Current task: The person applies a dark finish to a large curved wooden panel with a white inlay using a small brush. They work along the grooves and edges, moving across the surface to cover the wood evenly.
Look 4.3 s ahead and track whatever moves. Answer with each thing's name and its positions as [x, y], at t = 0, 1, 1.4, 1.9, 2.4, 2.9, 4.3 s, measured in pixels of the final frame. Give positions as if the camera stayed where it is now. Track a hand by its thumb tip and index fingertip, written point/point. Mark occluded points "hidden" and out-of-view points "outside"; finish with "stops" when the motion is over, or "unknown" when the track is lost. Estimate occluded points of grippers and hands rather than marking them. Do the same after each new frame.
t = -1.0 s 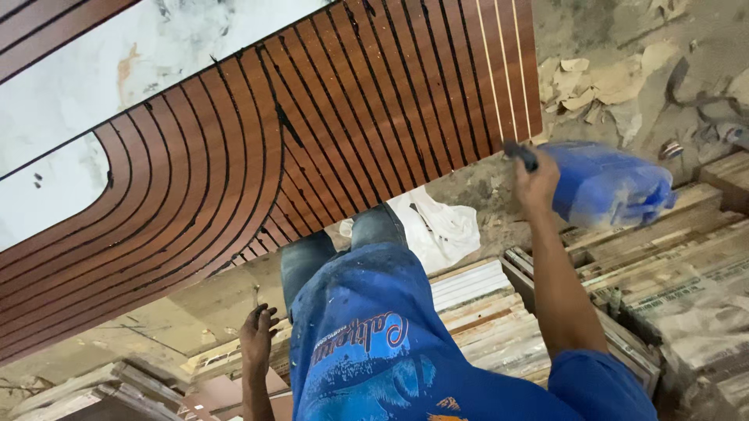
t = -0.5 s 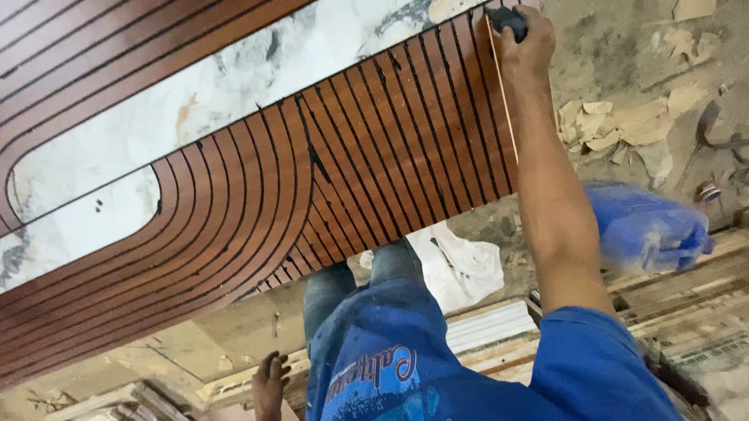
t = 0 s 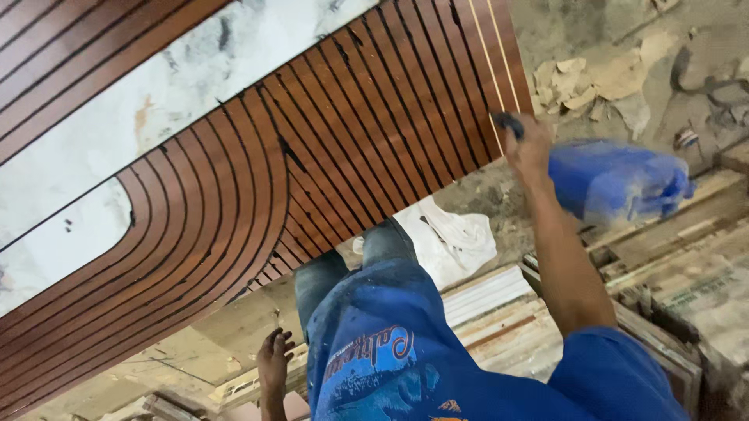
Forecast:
small dark finish applicator: [509, 124] outside [531, 147] [521, 75] [513, 14] [548, 150] [345, 143]
left hand: [279, 335]/[281, 328] [276, 355]/[279, 349] [277, 343]/[279, 336] [273, 346]/[275, 340] [280, 356]/[283, 349] [272, 332]/[274, 324] [272, 288]/[274, 282]
right hand: [508, 127]/[512, 111] outside [530, 152]/[535, 136] [514, 75]/[528, 62] [514, 14]/outside [546, 154]/[554, 140] [347, 141]/[331, 131]

